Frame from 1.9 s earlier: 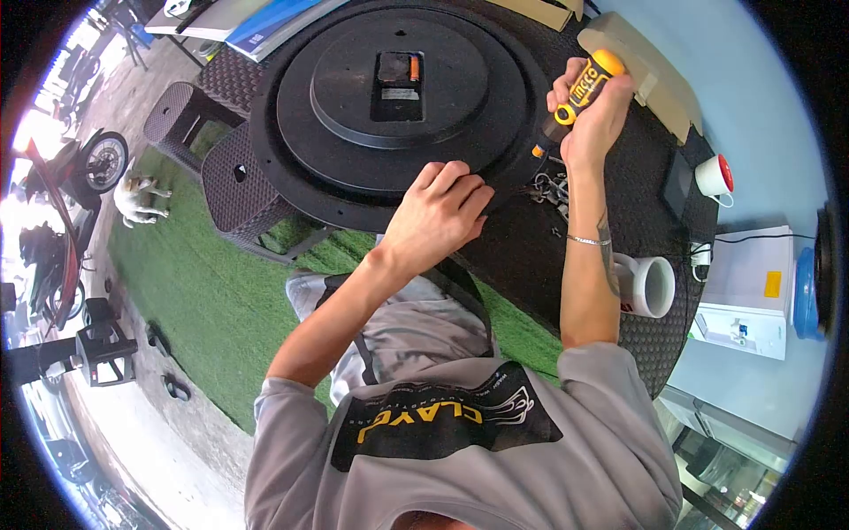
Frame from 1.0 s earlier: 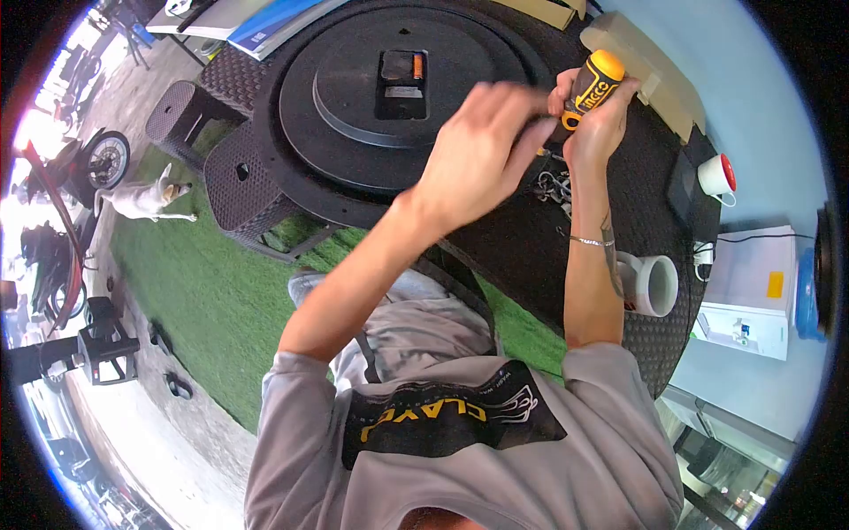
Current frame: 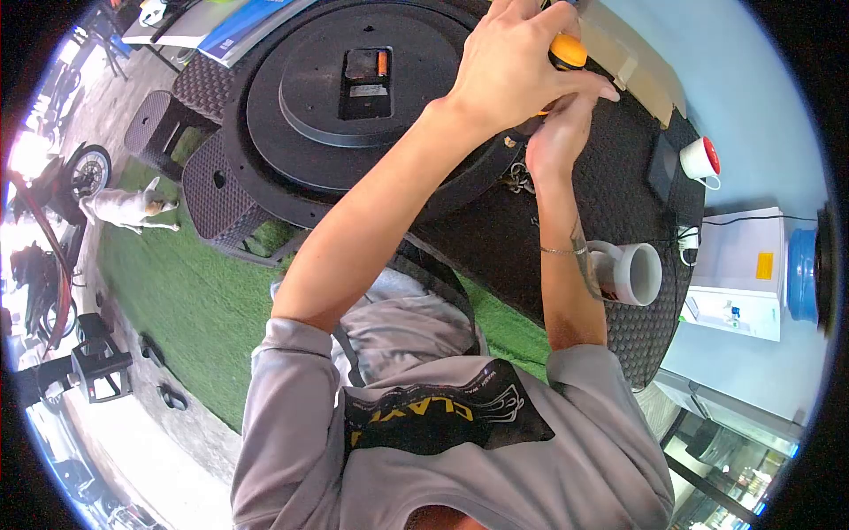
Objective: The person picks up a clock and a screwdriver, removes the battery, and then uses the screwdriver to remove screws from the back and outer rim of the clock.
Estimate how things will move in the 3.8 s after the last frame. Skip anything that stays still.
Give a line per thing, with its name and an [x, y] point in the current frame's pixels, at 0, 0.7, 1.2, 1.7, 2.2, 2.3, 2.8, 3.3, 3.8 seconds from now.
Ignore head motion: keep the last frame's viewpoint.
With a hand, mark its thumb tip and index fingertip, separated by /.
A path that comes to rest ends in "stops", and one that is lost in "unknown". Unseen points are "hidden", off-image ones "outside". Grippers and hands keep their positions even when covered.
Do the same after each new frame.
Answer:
yellow and black cordless screwdriver: [560, 69] [555, 92] [562, 73] [554, 88] [562, 85] [560, 81] [562, 89] [685, 146] [681, 144]
left hand: [605, 84]/[573, 37] [589, 71]/[588, 40] [601, 73]/[590, 29] [603, 70]/[588, 25] [608, 81]/[578, 26] [602, 77]/[570, 13] [541, 29]/[525, 6] [505, 142]/[503, 137] [511, 161]/[515, 149]
right hand: [599, 84]/[574, 57] [606, 79]/[556, 58] [601, 82]/[571, 56] [596, 77]/[556, 51] [602, 79]/[560, 50] [605, 82]/[567, 52] [618, 80]/[540, 62] [727, 153]/[664, 112] [723, 154]/[662, 112]

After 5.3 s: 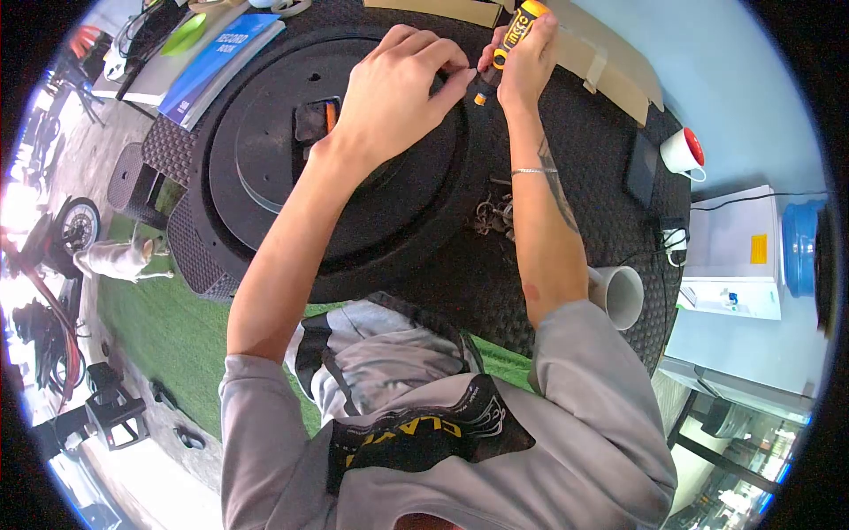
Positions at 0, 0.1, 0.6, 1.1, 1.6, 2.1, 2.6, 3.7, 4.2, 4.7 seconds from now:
yellow and black cordless screwdriver: [511, 42] [512, 42] [515, 42] [500, 45] [505, 48] [503, 45] [490, 45] [493, 46] [497, 44] [526, 26]
left hand: [463, 77]/[456, 67] [466, 75]/[460, 64] [466, 81]/[456, 72] [517, 5]/[518, 4] [551, 23]/[512, 3] [539, 25]/outside [537, 9]/outside [540, 7]/outside [561, 33]/outside [460, 80]/[460, 75]
right hand: [555, 18]/[505, 28] [557, 19]/[510, 29] [563, 20]/[513, 28] [539, 20]/[494, 20] [540, 17]/[498, 13] [552, 18]/[504, 10] [541, 15]/[471, 25] [549, 17]/[468, 32] [550, 17]/[469, 25] [589, 6]/[504, 14]

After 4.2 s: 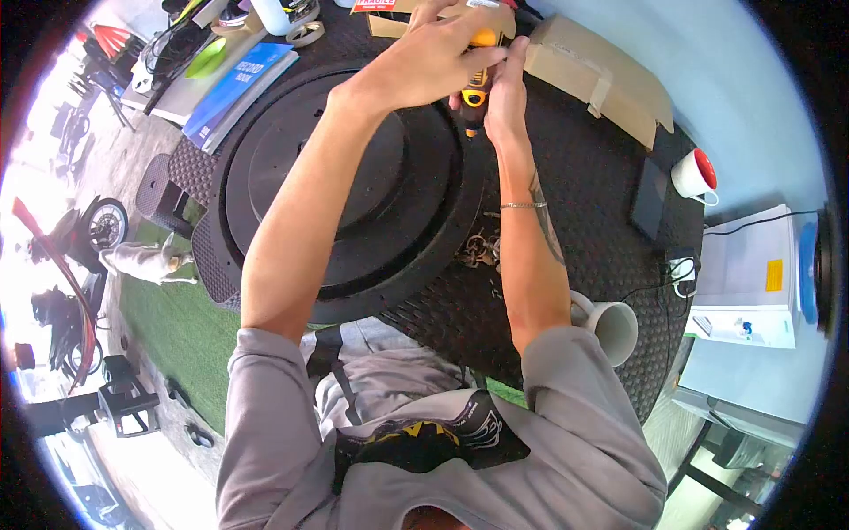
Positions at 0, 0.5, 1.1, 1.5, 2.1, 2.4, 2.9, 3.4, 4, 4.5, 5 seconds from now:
yellow and black cordless screwdriver: [478, 79] [507, 57] [554, 52] [565, 66] [619, 112] [602, 130] [602, 125] [608, 126] [570, 145] [555, 57] [441, 26]
left hand: [532, 64]/[492, 15] [454, 114]/[455, 109] [467, 139]/[460, 133] [465, 129]/[448, 125] [462, 133]/[460, 133] [465, 134]/[466, 128] [469, 139]/[453, 128] [465, 139]/[465, 131] [496, 254]/[495, 241] [481, 272]/[488, 256] [413, 82]/[408, 79]
right hand: [533, 45]/[456, 60] [571, 28]/[485, 47] [640, 36]/[544, 25] [653, 47]/[552, 39] [743, 119]/[649, 70] [744, 121]/[658, 72] [732, 113]/[644, 73] [740, 124]/[656, 79] [738, 108]/[663, 63] [637, 30]/[562, 27] outside

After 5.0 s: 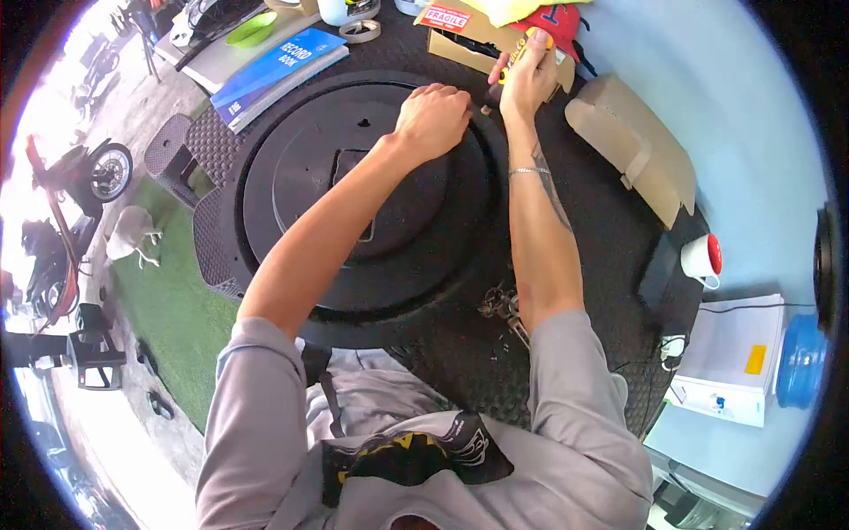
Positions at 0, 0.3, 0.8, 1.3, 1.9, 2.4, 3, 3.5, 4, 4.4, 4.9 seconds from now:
yellow and black cordless screwdriver: [515, 69] [512, 68] [507, 67] [501, 61] [492, 61] [499, 68] [490, 65] [497, 67] [484, 63] stops
left hand: [468, 117]/[463, 111] [467, 120]/[472, 111] [469, 121]/[473, 114] [464, 112]/[467, 108] [357, 141]/[359, 130] [407, 153]/[406, 141] [461, 130]/[461, 124] [472, 127]/[465, 111] [470, 121]/[464, 111] stops
right hand: [546, 34]/[523, 41] [541, 35]/[522, 39] [541, 32]/[514, 43] [520, 25]/[514, 32] [519, 22]/[496, 26] [535, 31]/[516, 31] [524, 24]/[498, 32] [519, 22]/[505, 26] [503, 20]/[503, 21] [504, 20]/[494, 24] [499, 24]/[500, 29]

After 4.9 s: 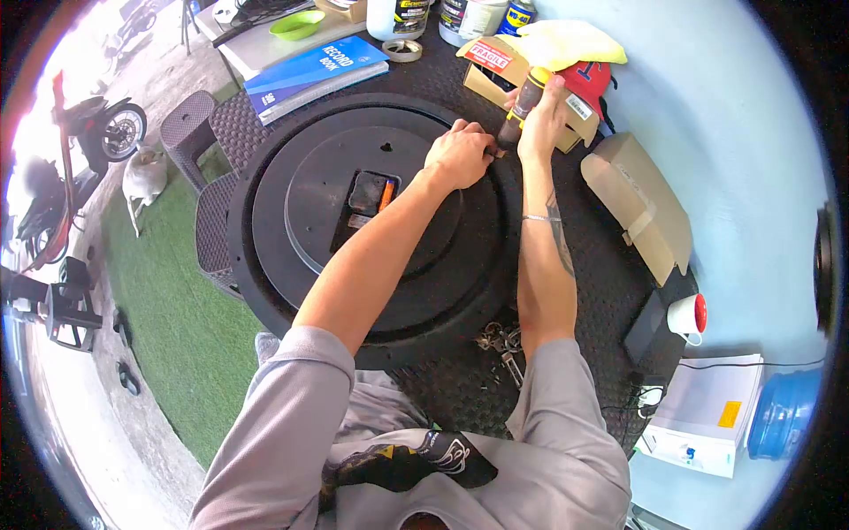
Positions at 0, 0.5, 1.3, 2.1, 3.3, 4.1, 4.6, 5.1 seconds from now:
yellow and black cordless screwdriver: [523, 109] [527, 108] [611, 92] [569, 157] [556, 187] stops
left hand: [490, 160]/[492, 150] [491, 160]/[492, 151] [495, 157]/[500, 150] [490, 153]/[486, 146] [492, 153]/[475, 153] [487, 155]/[487, 151] [492, 159]/[483, 146] [493, 164]/[480, 148]
right hand: [543, 75]/[541, 80] [566, 82]/[531, 72] [678, 83]/[628, 65] [568, 108]/[559, 144] [560, 144]/[549, 175] stops

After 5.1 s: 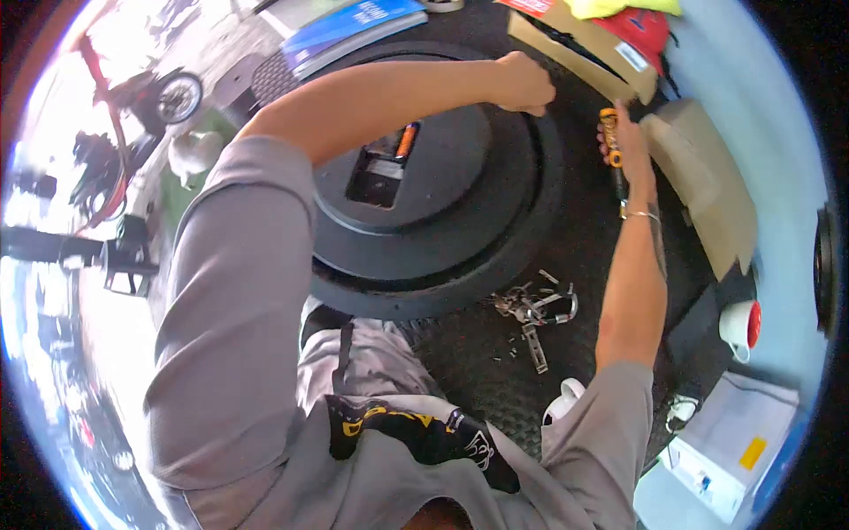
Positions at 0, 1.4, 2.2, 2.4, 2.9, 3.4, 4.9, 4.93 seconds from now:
yellow and black cordless screwdriver: [613, 148] [611, 153] [515, 15] [493, 9] [478, 10] [477, 21] [488, 7] [492, 7]
left hand: [537, 114]/[523, 97] [510, 341]/[512, 333] [449, 54]/[452, 44] [453, 61]/[457, 53] [425, 73]/[424, 65] [410, 138]/[373, 114] [278, 168]/[282, 150] [258, 187]/[265, 165]
right hand: [617, 99]/[601, 129] [600, 104]/[603, 131] outside outside outside outside outside outside

